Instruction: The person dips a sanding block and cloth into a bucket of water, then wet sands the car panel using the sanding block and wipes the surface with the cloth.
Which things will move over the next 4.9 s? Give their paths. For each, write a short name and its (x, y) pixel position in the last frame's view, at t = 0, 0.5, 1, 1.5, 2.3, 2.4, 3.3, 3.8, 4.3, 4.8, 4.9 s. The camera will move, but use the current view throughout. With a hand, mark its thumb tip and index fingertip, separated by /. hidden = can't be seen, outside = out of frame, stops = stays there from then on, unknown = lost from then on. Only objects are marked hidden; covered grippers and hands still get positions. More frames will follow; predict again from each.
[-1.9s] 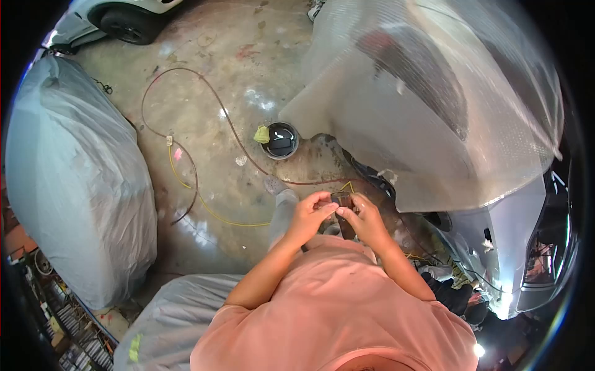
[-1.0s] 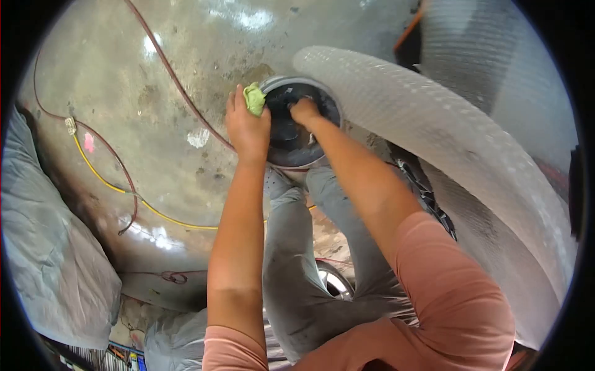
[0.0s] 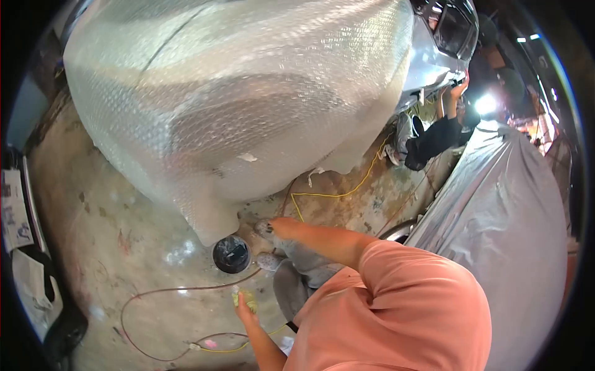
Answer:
black sanding block with sandpaper: (267, 228) (307, 228) (350, 208) (349, 204) (340, 197) (340, 197) (336, 205) (323, 207) stops
yellow-green cloth: (246, 301) (267, 259) (320, 223) (332, 210) (320, 219) (322, 218) (328, 225) (318, 229) (315, 232) (317, 227) (317, 226)
left hand: (243, 294)/(242, 292) (270, 250)/(268, 243) (331, 203)/(328, 207) (335, 185)/(335, 196) (332, 204)/(330, 203) (334, 202)/(331, 203) (335, 207)/(334, 208) (322, 209)/(321, 210) (316, 212)/(313, 211) (321, 207)/(319, 208) (322, 206)/(319, 206)
right hand: (276, 234)/(272, 228) (309, 234)/(308, 224) (353, 212)/(349, 204) (352, 208)/(349, 198) (340, 199)/(338, 194) (341, 199)/(339, 194) (336, 208)/(333, 202) (323, 211)/(320, 206) (320, 207)/(320, 207) stops

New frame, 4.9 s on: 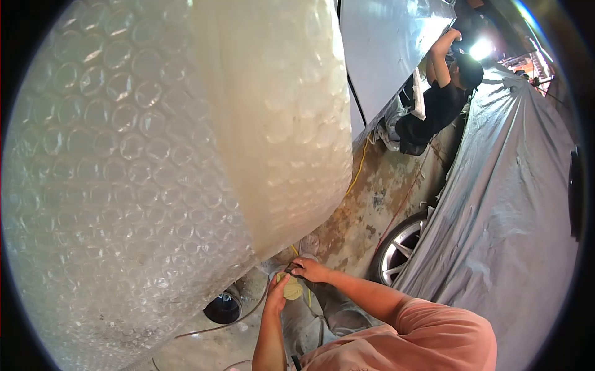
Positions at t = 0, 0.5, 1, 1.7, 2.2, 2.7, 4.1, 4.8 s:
black sanding block with sandpaper: (293, 268) (340, 252) (442, 138) (443, 37) (445, 32) (463, 54) (443, 27) (441, 25)
yellow-green cloth: (291, 288) (306, 296) (448, 223) (486, 9) (455, 16) (461, 8) (404, 238) (404, 236)
left hand: (288, 274)/(286, 271) (305, 296)/(302, 279) (449, 241)/(451, 197) (484, 13)/(490, 13) (446, 8)/(465, 21) (454, 5)/(468, 10) (410, 234)/(399, 238) (409, 229)/(397, 235)
right hand: (290, 272)/(290, 265) (338, 250)/(343, 252) (443, 132)/(438, 134) (446, 31)/(440, 38) (448, 28)/(443, 36) (465, 50)/(459, 55) (443, 30)/(446, 24) (441, 29)/(445, 25)

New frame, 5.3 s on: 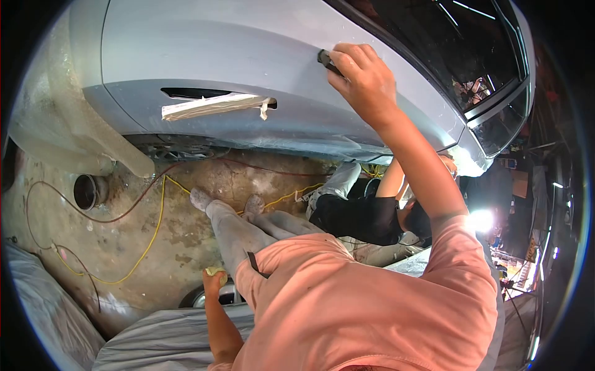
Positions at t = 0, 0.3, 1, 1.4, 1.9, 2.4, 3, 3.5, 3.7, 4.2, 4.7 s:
black sanding block with sandpaper: (328, 61) (332, 62) (340, 66) (339, 65) (346, 69) (341, 66) (338, 62) (324, 60) (332, 65) (334, 66) (327, 60)
right hand: (337, 71)/(335, 59) (336, 71)/(337, 61) (341, 73)/(343, 63) (339, 70)/(341, 62) (345, 75)/(347, 66) (345, 71)/(345, 63) (341, 69)/(344, 61) (332, 68)/(332, 61) stops

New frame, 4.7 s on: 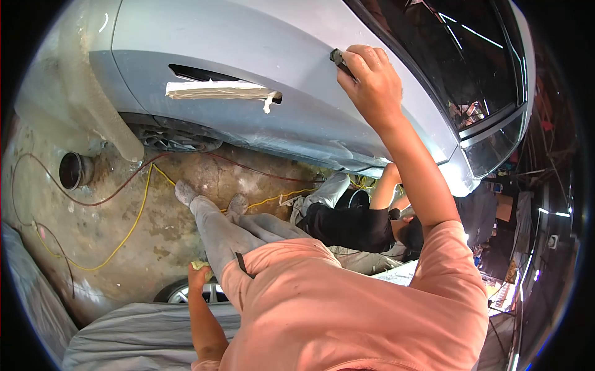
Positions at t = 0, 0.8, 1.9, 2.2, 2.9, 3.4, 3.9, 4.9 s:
black sanding block with sandpaper: (340, 61) (358, 80) (376, 231) (375, 227) (376, 226) (375, 228) (374, 230) (353, 76)
yellow-green cloth: (201, 267) (192, 263) (352, 117) (355, 117) (363, 126) (360, 125) (365, 127) (244, 235)
left hand: (209, 267)/(200, 262) (197, 261)/(189, 254) (366, 93)/(315, 45) (369, 93)/(315, 47) (376, 103)/(326, 59) (375, 101)/(323, 57) (379, 107)/(330, 61) (234, 222)/(241, 219)
right hand: (345, 71)/(347, 62) (355, 88)/(361, 80) (374, 232)/(380, 228) (372, 228)/(377, 223) (373, 227)/(379, 221) (372, 229)/(378, 223) (370, 230)/(376, 225) (357, 84)/(357, 72)

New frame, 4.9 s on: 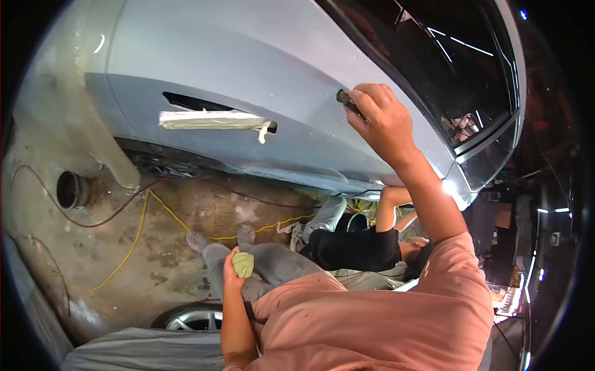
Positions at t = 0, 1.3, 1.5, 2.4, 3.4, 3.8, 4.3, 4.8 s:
black sanding block with sandpaper: (349, 102) (349, 94) (348, 92) (346, 92) (350, 94) (348, 94) (369, 144) (390, 250)
yellow-green cloth: (243, 264) (253, 271) (254, 273) (256, 274) (254, 274) (254, 274) (268, 263) (349, 151)
left hand: (232, 252)/(239, 248) (242, 261)/(249, 258) (243, 262)/(250, 259) (245, 262)/(252, 260) (244, 262)/(251, 260) (244, 262)/(251, 259) (265, 253)/(258, 235) (363, 130)/(308, 84)
right hand: (352, 110)/(352, 98) (352, 99)/(347, 88) (350, 97)/(346, 87) (343, 94)/(344, 87) (346, 95)/(349, 89) (346, 95)/(346, 89) (368, 146)/(370, 133) (384, 253)/(390, 246)

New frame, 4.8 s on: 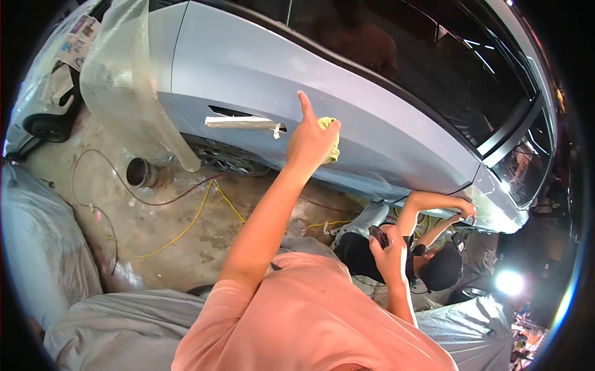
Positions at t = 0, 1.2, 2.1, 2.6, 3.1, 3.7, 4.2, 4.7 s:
black sanding block with sandpaper: (379, 237) (400, 210) (394, 213) (342, 120) (326, 101) stops
yellow-green cloth: (329, 141) (352, 139) (352, 142) (310, 221) (274, 264) stops
left hand: (337, 124)/(295, 95) (359, 123)/(313, 96) (358, 126)/(313, 97) (310, 206)/(306, 193) (270, 250)/(277, 249) stops
right hand: (373, 239)/(380, 233) (395, 212)/(402, 206) (390, 216)/(395, 209) (344, 124)/(344, 114) (327, 103)/(322, 96) stops

